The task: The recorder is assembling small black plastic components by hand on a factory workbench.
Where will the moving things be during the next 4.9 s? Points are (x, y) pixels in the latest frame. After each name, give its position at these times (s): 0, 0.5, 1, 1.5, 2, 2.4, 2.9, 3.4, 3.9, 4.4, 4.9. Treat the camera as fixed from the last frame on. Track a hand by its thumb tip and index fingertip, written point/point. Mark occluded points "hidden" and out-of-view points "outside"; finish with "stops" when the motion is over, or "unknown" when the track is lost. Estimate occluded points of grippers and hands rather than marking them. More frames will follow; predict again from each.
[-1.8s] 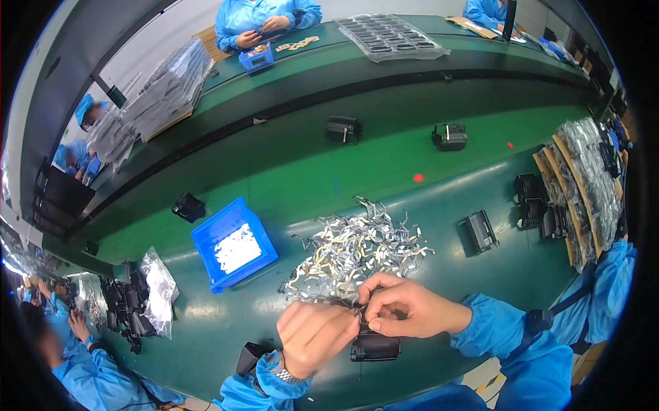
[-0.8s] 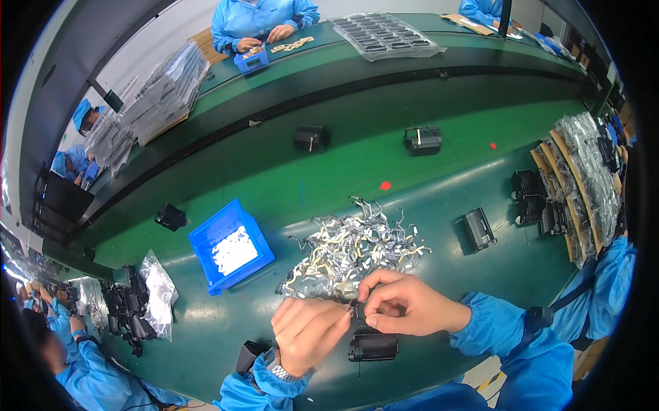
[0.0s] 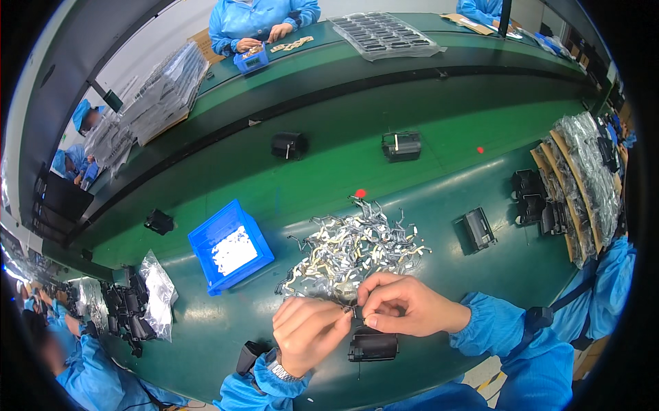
black plastic housing: (374, 347) (374, 347) (374, 347) (374, 347) (374, 349) (375, 335) (358, 325) (365, 324) stops
bent metal strip: (357, 313) (357, 318) (356, 321) (352, 326) (368, 292) (374, 290) (365, 313) (375, 338) (373, 336) (360, 328) (366, 330)
left hand: (349, 313)/(340, 314) (351, 316)/(342, 315) (352, 316)/(342, 317) (349, 308)/(341, 312) (355, 338)/(351, 322) (361, 345)/(368, 320) (361, 331)/(347, 307) (367, 344)/(362, 335) (361, 338)/(357, 333) (346, 333)/(347, 319) (353, 331)/(360, 324)
right hand: (368, 326)/(365, 323) (367, 330)/(362, 330) (367, 334)/(357, 336) (368, 340)/(361, 341) (374, 307)/(372, 301) (382, 304)/(388, 299) (382, 328)/(390, 322) (379, 337)/(381, 332) (375, 332)/(372, 327) (379, 310)/(375, 306) (376, 307)/(369, 307)

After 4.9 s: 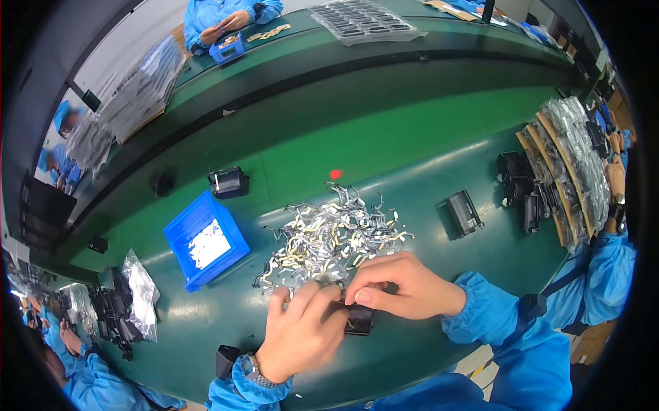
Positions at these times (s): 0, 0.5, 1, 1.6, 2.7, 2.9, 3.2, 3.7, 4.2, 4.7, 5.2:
black plastic housing: (351, 319) (347, 319) (345, 318) (356, 310) (363, 309) (362, 305) (362, 304) (357, 309) (354, 306) (364, 311) (364, 313)
bent metal strip: (349, 323) hidden hidden (359, 340) (356, 327) (354, 326) (354, 322) (350, 323) (347, 320) stops
left hand: (337, 324)/(343, 317) (333, 317)/(332, 311) (327, 338)/(327, 308) (352, 334)/(343, 294) (357, 334)/(350, 295) (356, 333)/(350, 294) (354, 331)/(346, 294) (356, 335)/(348, 296) (334, 323)/(334, 316) stops
right hand: (357, 299)/(350, 299) (357, 315)/(350, 311) (367, 314)/(364, 307) (392, 340)/(376, 341) (391, 331)/(368, 332) (386, 334)/(363, 335) (379, 331)/(365, 326) (371, 331)/(357, 327) (364, 332)/(354, 325) (364, 335)/(354, 314) (363, 333)/(347, 309)

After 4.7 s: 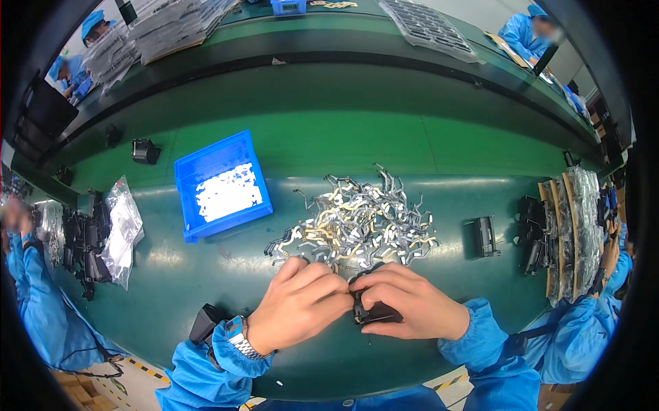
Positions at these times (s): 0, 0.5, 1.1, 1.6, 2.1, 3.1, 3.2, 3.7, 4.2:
black plastic housing: (376, 306) (377, 307) (372, 308) (377, 309) (377, 300) (337, 293) (338, 293) (344, 328) (400, 125)
left hand: (341, 311)/(347, 305) (339, 309)/(346, 301) (338, 308)/(343, 305) (350, 320)/(361, 308) (352, 321)/(355, 309) (360, 320)/(361, 310) (360, 320)/(362, 310) (362, 316)/(365, 303) (350, 292)/(351, 285)
right hand: (367, 331)/(367, 306) (367, 328)/(364, 300) (367, 330)/(371, 304) (374, 328)/(357, 291) (373, 328)/(373, 311) (383, 322)/(379, 320) (384, 321)/(380, 319) (387, 316)/(360, 276) (376, 146)/(401, 114)

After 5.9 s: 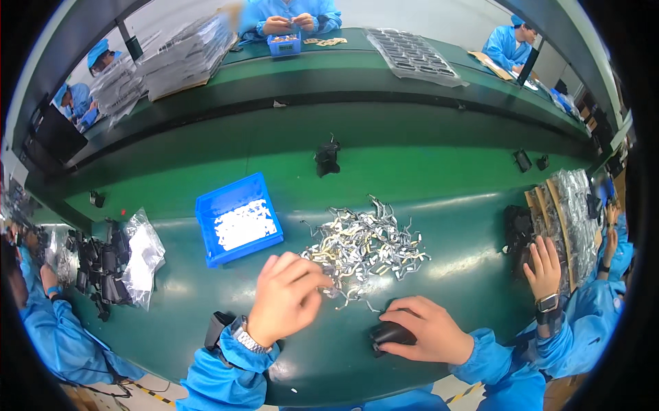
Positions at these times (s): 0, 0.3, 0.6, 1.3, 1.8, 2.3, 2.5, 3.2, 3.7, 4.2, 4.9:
black plastic housing: (392, 336) (370, 327) stops
bent metal strip: (348, 298) (340, 295) (346, 298) (349, 298) (364, 306) (365, 301) (359, 300) (362, 307) (364, 311) (368, 345) (366, 342)
left hand: (313, 290)/(330, 286) (307, 288)/(321, 285) (317, 297)/(321, 293) (323, 280)/(319, 279) (344, 318)/(356, 309) (354, 308)/(355, 303) (350, 305)/(351, 301) (354, 315)/(359, 302) (348, 311)/(351, 303) (355, 347)/(365, 316) (355, 346)/(367, 312)
right hand: (384, 348)/(382, 318) (362, 331)/(365, 306) (371, 311)/(376, 301) (368, 306)/(366, 296) (366, 312)/(366, 309) (367, 310)/(366, 303) (364, 310)/(364, 303) (375, 311)/(376, 309) (371, 319)/(373, 310) (394, 351)/(391, 348) (391, 348)/(384, 345)

